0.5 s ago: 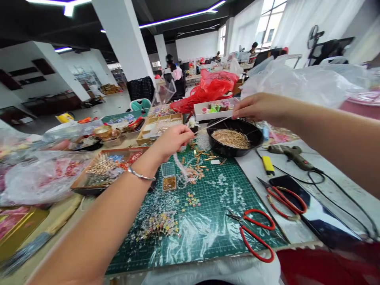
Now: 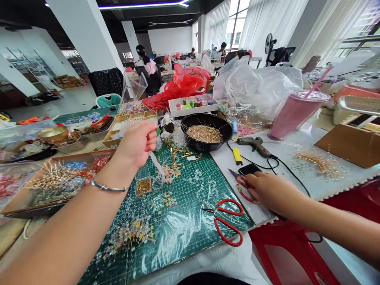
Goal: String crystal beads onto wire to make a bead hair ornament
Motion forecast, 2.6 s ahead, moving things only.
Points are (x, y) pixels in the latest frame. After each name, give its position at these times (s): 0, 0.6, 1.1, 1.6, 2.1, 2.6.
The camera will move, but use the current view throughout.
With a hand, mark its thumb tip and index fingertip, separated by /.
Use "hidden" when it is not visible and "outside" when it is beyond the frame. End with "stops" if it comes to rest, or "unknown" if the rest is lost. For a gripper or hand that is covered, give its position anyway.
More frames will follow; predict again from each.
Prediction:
bunch of clear crystal bead strands: (157, 164) (169, 177) (171, 177) (171, 177) (173, 177) (166, 175)
red scissors with wrapped handle: (243, 184) (211, 187) (200, 173) (203, 169) (203, 169) (227, 172)
left hand: (160, 128)/(151, 132) (182, 147)/(180, 150) (185, 150)/(182, 154) (187, 150)/(185, 155) (188, 153)/(185, 158) (176, 148)/(175, 151)
right hand: (247, 189)/(251, 187) (190, 195)/(197, 188) (181, 169)/(191, 170) (184, 165)/(195, 168) (188, 167)/(195, 170) (219, 176)/(224, 170)

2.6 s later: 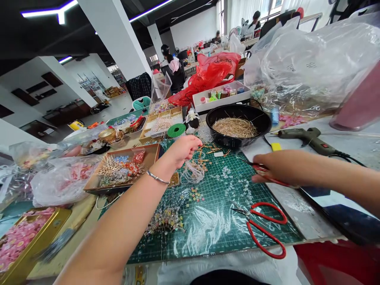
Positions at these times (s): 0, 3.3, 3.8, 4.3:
bunch of clear crystal bead strands: (193, 170) hidden (185, 176) (191, 171)
red scissors with wrapped handle: (264, 172) hidden (308, 169) (308, 169)

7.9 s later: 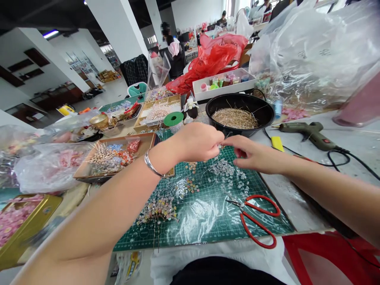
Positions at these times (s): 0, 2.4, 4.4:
bunch of clear crystal bead strands: hidden (180, 109) (183, 116)
left hand: (213, 144)/(210, 148) (188, 132)/(186, 133) (170, 114)/(168, 103)
right hand: (234, 163)/(219, 148) (175, 70)/(179, 73) (171, 67)/(182, 64)

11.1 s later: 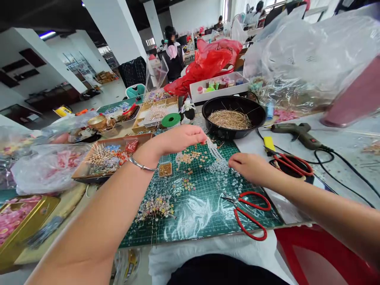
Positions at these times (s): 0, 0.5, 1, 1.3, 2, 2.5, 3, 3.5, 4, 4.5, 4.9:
bunch of clear crystal bead strands: (215, 152) (204, 150) (187, 147) (187, 138) (181, 137) (180, 148) (179, 153) (181, 155) (180, 157) (182, 159) (183, 159)
left hand: (206, 139)/(205, 146) (221, 155)/(212, 158) (227, 114)/(217, 127) (228, 97)/(217, 111) (224, 94)/(209, 111) (213, 116)/(200, 129) (209, 127)/(201, 137) (211, 132)/(204, 141) (211, 135)/(205, 143) (213, 137)/(207, 145) (215, 139)/(209, 146)
right hand: (226, 164)/(228, 165) (222, 161)/(220, 156) (217, 161)/(214, 165) (221, 166)/(217, 166) (236, 158)/(229, 154) (226, 163)/(227, 160) (230, 160)/(233, 157) (241, 185)/(243, 189) (238, 186)/(242, 185) stops

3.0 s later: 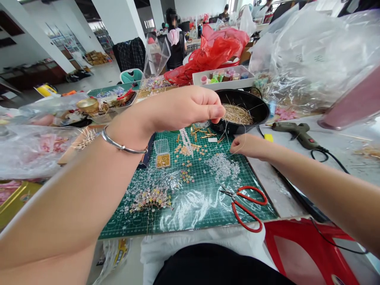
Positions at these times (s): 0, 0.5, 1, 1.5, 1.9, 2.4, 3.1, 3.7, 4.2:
bunch of clear crystal bead strands: (186, 141) (187, 144) (186, 146) (188, 148) (189, 148) (191, 151) (190, 149) (191, 152) (243, 120)
left hand: (223, 114)/(211, 125) (224, 120)/(214, 130) (224, 123)/(214, 132) (225, 126)/(216, 135) (226, 129)/(217, 136) (227, 133)/(219, 141) (222, 130)/(214, 137) (233, 140)/(221, 147) (236, 141)/(226, 141)
right hand: (230, 154)/(232, 152) (240, 179)/(241, 184) (237, 181)/(240, 180) (238, 181)/(240, 180) (239, 179)/(240, 179) (238, 182)/(240, 180) (252, 116)/(255, 121) (231, 131)/(224, 138) (269, 111)/(270, 117)

